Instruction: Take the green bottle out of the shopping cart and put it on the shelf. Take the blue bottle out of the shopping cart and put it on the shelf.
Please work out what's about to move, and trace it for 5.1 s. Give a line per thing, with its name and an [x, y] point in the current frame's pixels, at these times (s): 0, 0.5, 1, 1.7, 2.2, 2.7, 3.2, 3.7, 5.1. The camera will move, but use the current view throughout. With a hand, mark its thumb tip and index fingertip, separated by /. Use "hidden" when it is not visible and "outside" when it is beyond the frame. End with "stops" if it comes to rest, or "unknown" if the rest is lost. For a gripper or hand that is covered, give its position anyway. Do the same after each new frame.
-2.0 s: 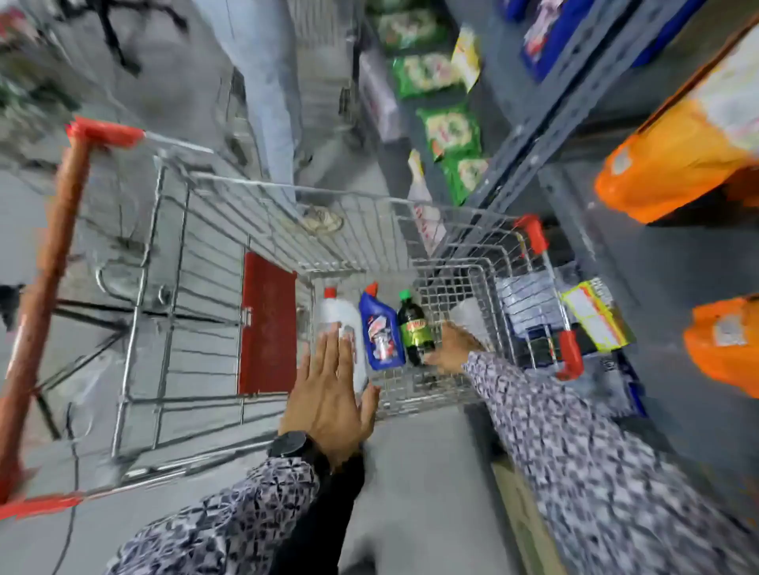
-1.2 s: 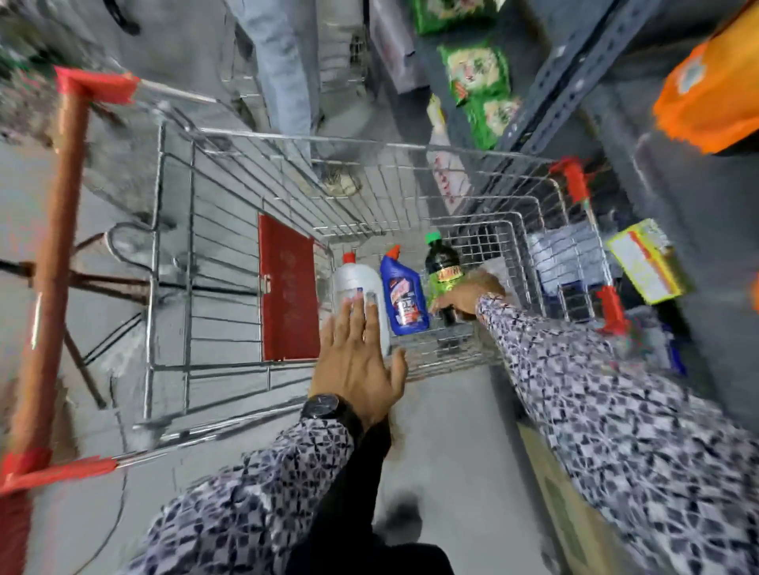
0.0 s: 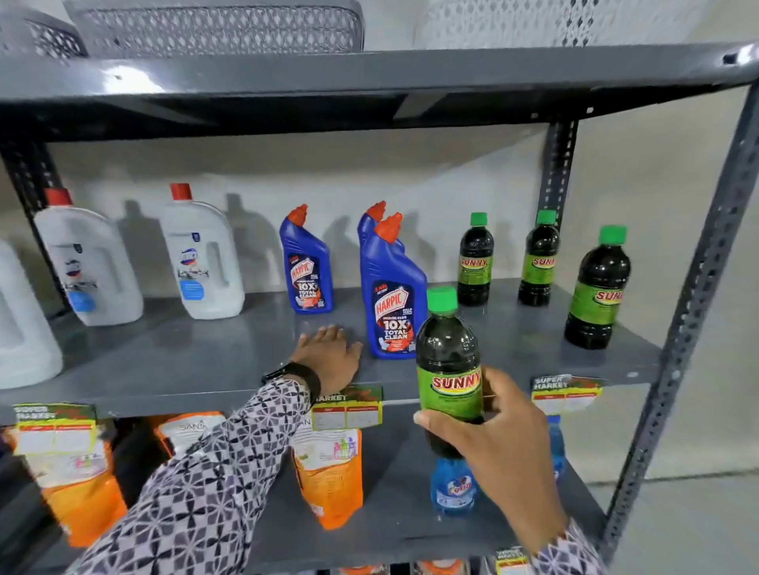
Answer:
dark Sunny bottle with green cap and label: [449, 377] [487, 279] [487, 286] stops
blue Harpic bottle with red cap: outside outside outside outside outside outside [239, 392] [361, 372] [244, 291]
left hand: [355, 346]/[344, 329] [353, 353]/[345, 334] [333, 323]/[327, 298] outside outside outside [206, 452]/[219, 403] [320, 422]/[322, 363] outside/[44, 568]
right hand: [417, 424]/[452, 385] [461, 307]/[495, 292] [464, 331]/[514, 284] outside outside outside [264, 460]/[262, 422] [382, 450]/[384, 384] outside/[72, 535]

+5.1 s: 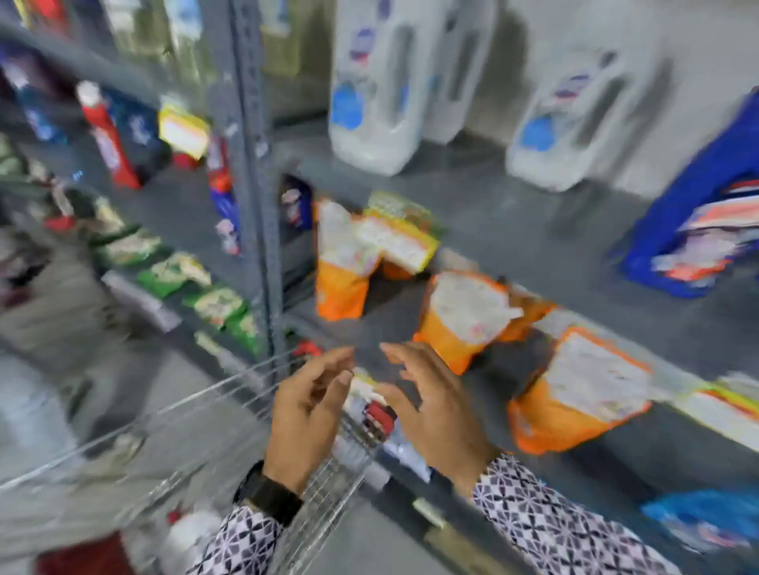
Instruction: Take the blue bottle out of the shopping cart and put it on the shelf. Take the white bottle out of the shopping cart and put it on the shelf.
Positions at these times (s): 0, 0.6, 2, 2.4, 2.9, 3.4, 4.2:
white Domex bottle with red cap: [190, 542] [191, 563] outside outside [573, 132] [554, 122] [544, 124]
left hand: [345, 379]/[353, 357] [177, 573]/[184, 571] outside outside [531, 113]/[554, 90] [484, 186]/[501, 156] [467, 193]/[484, 163]
right hand: [379, 381]/[383, 347] [232, 532]/[234, 533] outside outside [621, 165]/[630, 130] [523, 222]/[553, 181] [517, 221]/[547, 191]

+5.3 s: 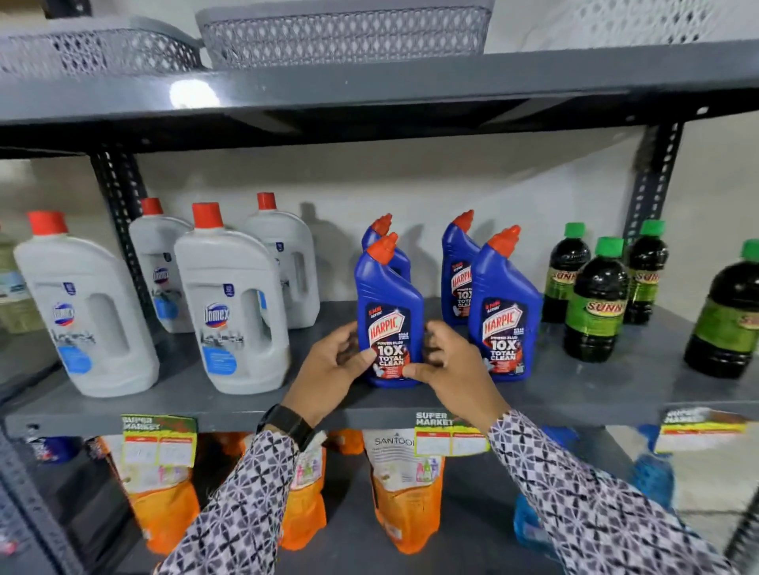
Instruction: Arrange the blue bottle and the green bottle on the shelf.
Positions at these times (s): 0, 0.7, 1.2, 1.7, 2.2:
dark Sunny bottle with green cap and label: [596, 302] [596, 302] [596, 302] [623, 310] [628, 319]
left hand: [371, 355]/[367, 326] [373, 356]/[365, 320] [579, 366]/[570, 344] [639, 336]/[622, 310] [628, 357]/[604, 312]
right hand: [404, 370]/[414, 329] [403, 371]/[418, 323] [608, 360]/[638, 316] [641, 361]/[636, 322] [657, 375]/[650, 326]

